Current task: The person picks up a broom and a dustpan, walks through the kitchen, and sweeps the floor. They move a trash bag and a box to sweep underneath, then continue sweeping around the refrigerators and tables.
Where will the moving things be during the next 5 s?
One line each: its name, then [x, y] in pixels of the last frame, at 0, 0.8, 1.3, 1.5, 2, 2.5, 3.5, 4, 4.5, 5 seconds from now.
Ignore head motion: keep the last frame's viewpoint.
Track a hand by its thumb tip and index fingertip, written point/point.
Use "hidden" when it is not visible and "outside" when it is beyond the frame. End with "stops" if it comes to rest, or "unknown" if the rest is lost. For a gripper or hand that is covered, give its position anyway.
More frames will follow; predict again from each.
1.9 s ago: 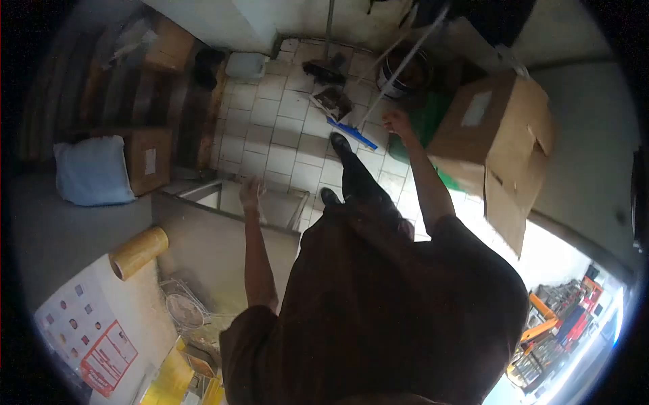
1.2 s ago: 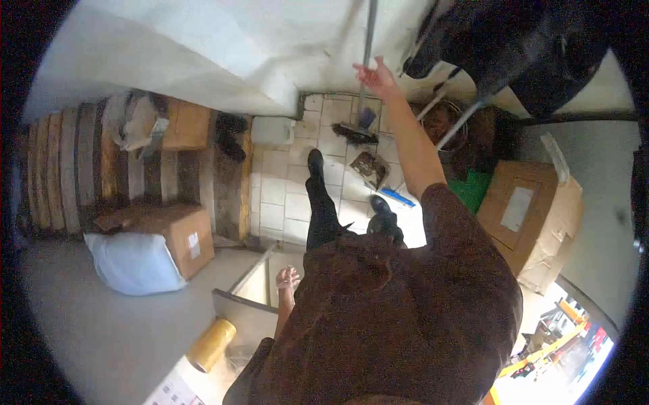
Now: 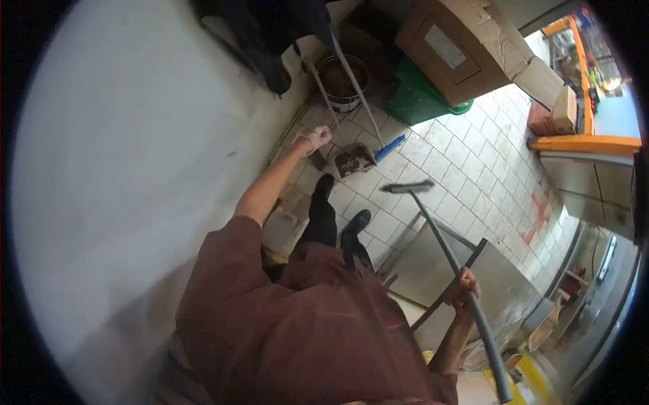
broom with grey handle and black bristles: [448, 253] [399, 218] [392, 214] [412, 222] [508, 203] [532, 160] [549, 75] [546, 44] [545, 24] [536, 5]
dirty long-handled dustpan: [354, 160] [355, 156] [368, 160] [378, 162] [459, 152] [507, 109] [506, 51] [519, 23] [514, 10] outside
left hand: [328, 138]/[327, 137] [321, 102]/[319, 101] [323, 164]/[320, 165] [336, 178]/[331, 180] [428, 175]/[417, 170] [497, 118]/[488, 118] [506, 55]/[498, 54] [516, 23]/[510, 22] [516, 8]/[511, 9] outside
right hand: [472, 276]/[462, 283] [384, 262]/[395, 255] [368, 270]/[372, 272] [371, 286]/[375, 287] [484, 237]/[482, 238] [522, 186]/[520, 189] [550, 85]/[550, 88] [549, 52]/[548, 54] [547, 27]/[547, 29] [541, 9]/[540, 11]

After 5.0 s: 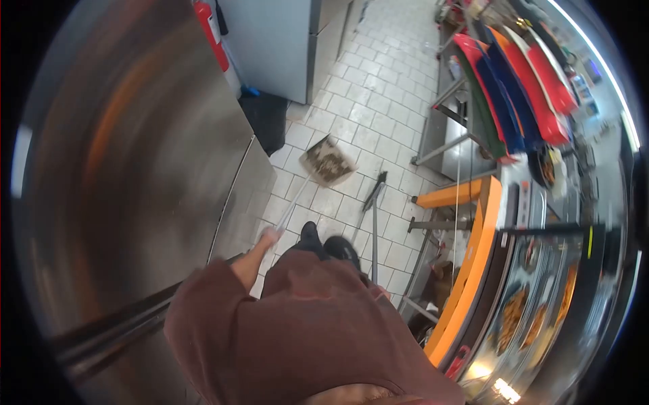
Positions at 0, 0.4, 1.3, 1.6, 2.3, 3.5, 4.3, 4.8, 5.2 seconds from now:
broom with grey handle and black bristles: [374, 231] [403, 143] [429, 8] outside outside outside outside outside outside
dirty long-handled dustpan: [328, 162] [372, 81] [405, 5] [401, 4] outside outside outside stops
left hand: [285, 229]/[274, 234] [335, 125]/[320, 134] [383, 12]/[376, 15] [385, 7]/[379, 11] outside outside outside outside outside
right hand: [369, 279]/[368, 282] [408, 197]/[406, 200] [434, 18]/[433, 20] [435, 3]/[436, 4] outside outside outside outside outside

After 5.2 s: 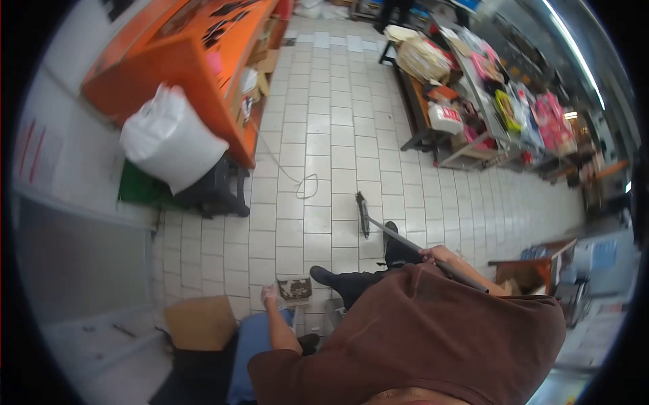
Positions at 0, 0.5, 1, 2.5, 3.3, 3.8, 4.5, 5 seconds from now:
broom with grey handle and black bristles: [406, 242] [479, 234] [525, 223] [561, 209] [575, 218] [581, 214] [587, 210] [588, 206]
left hand: [274, 284]/[269, 286] [369, 213]/[364, 214] [436, 197]/[428, 199] [575, 180]/[574, 180] [563, 191]/[561, 191] [585, 201]/[584, 201] [575, 193]/[574, 192] [588, 187]/[588, 187]
right hand: [420, 251]/[422, 257] [485, 240]/[477, 243] [527, 232]/[522, 229] [561, 216]/[560, 219] [574, 223]/[573, 225] unknown

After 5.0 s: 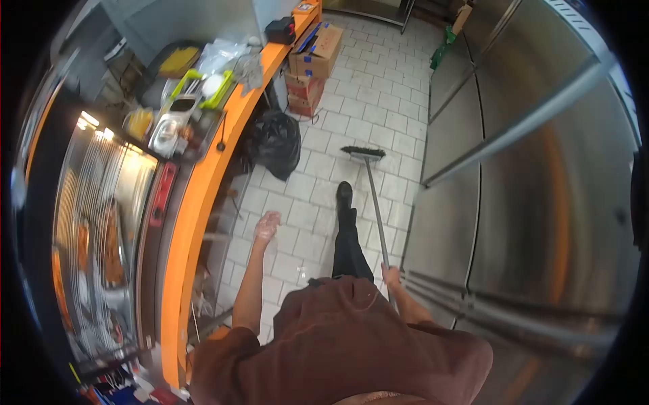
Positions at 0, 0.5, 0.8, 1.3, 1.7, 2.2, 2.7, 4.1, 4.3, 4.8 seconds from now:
broom with grey handle and black bristles: [377, 213] [359, 61] [364, 94] [370, 94] [350, 123] [331, 134] [342, 194] [387, 138] [380, 114] [357, 153]
thin black looped strap: [316, 117] [316, 117] [316, 117] [316, 117] [316, 117] [289, 107] [291, 177] hidden hidden hidden
left hand: [277, 221]/[279, 218] [287, 213]/[287, 221] [300, 209]/[297, 218] [300, 185]/[301, 194] [288, 190]/[290, 199] [249, 241]/[254, 247] [261, 265]/[265, 269] [295, 218]/[294, 220] [311, 148]/[310, 151] [300, 100]/[300, 102]
right hand: [381, 261]/[385, 271] [363, 78]/[364, 75] [381, 126]/[380, 119] [396, 123]/[395, 119] [381, 153]/[378, 147] [353, 162]/[354, 157] [377, 229]/[377, 223] [405, 157]/[404, 157] [388, 124]/[386, 127] [374, 190]/[379, 188]

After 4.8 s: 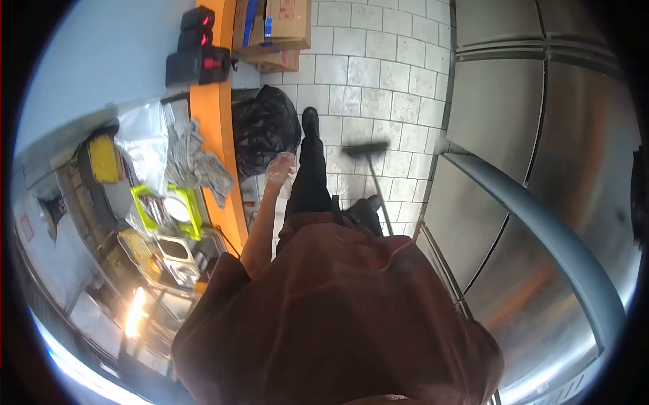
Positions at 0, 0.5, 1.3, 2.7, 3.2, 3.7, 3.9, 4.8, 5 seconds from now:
broom with grey handle and black bristles: [377, 187] [387, 148] [390, 137] [446, 84] [390, 61] [414, 56] outside [443, 78] [446, 19]
left hand: [292, 160]/[292, 158] [291, 118]/[291, 123] [280, 132]/[280, 136] [342, 63]/[343, 63] [330, 65]/[327, 71] [290, 96]/[293, 89] [325, 17]/[325, 19] outside outside
right hand: [398, 261]/[403, 249] [390, 240]/[395, 231] [399, 215]/[403, 202] [443, 151]/[448, 140] [409, 127]/[410, 113] [444, 135]/[446, 116] [419, 49]/[420, 32] [436, 153]/[432, 156] [440, 53]/[441, 48]

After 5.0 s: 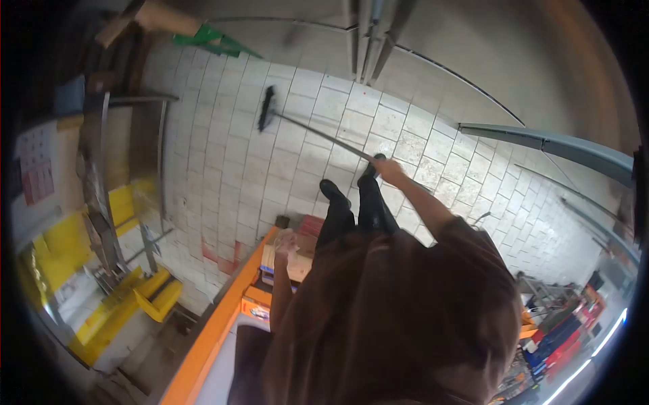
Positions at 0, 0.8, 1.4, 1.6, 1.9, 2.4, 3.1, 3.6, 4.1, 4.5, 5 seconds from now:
broom with grey handle and black bristles: [340, 144] [516, 220] [412, 159] [449, 173] [535, 229] [508, 268] [458, 207] [535, 218] [484, 235] [404, 229] [533, 239]
left hand: [289, 235]/[291, 232] [311, 225]/[311, 223] [333, 163]/[330, 164] [339, 180]/[335, 182] [375, 191]/[370, 195] [495, 172]/[491, 170] [495, 173]/[493, 168] [506, 180]/[502, 176] [513, 182]/[510, 178] [505, 184]/[503, 179] [526, 176]/[522, 172]
right hand: [381, 170]/[374, 163] [521, 262]/[522, 260] [434, 194]/[429, 185] [469, 206]/[468, 204] [538, 255]/[537, 256] [484, 279]/[479, 279] [453, 204]/[448, 203] [532, 212]/[528, 210] [470, 230]/[461, 226] [401, 216]/[398, 213] [528, 234]/[527, 235]

